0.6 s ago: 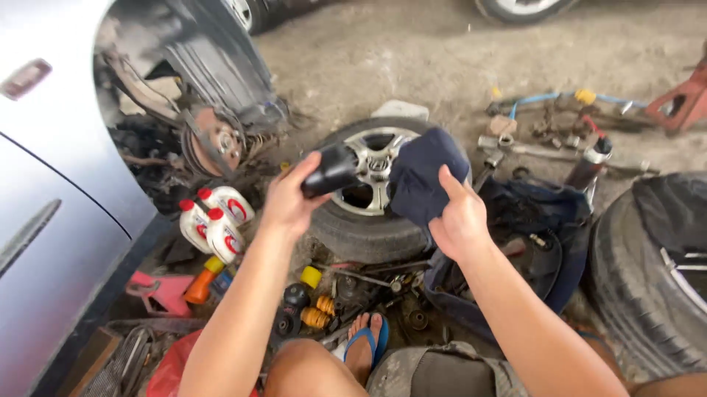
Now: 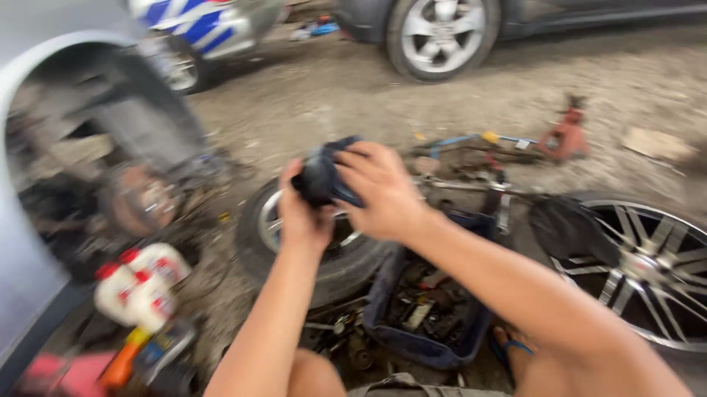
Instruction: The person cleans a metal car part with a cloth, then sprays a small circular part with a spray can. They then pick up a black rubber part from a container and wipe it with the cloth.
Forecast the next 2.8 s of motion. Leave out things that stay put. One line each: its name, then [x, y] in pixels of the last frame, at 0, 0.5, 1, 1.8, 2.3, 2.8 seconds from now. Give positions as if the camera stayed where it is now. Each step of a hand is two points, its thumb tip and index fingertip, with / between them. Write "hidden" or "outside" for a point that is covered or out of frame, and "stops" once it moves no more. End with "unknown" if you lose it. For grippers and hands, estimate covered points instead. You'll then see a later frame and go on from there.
black cylindrical metal car part: [313, 180] [343, 182] [335, 214] [367, 300] [357, 330] [355, 325]
dark navy cloth: [340, 171] [393, 214] [368, 211] [434, 375] [410, 339] [411, 340]
left hand: [294, 158]/[313, 168] [350, 178]/[325, 166] [320, 192]/[321, 211] [368, 294]/[351, 267] [378, 318]/[353, 305] [381, 314]/[341, 294]
right hand: [329, 198]/[334, 173] [356, 168]/[358, 183] [342, 230]/[344, 215] [406, 322]/[398, 311] [386, 355]/[392, 341] [400, 356]/[392, 332]

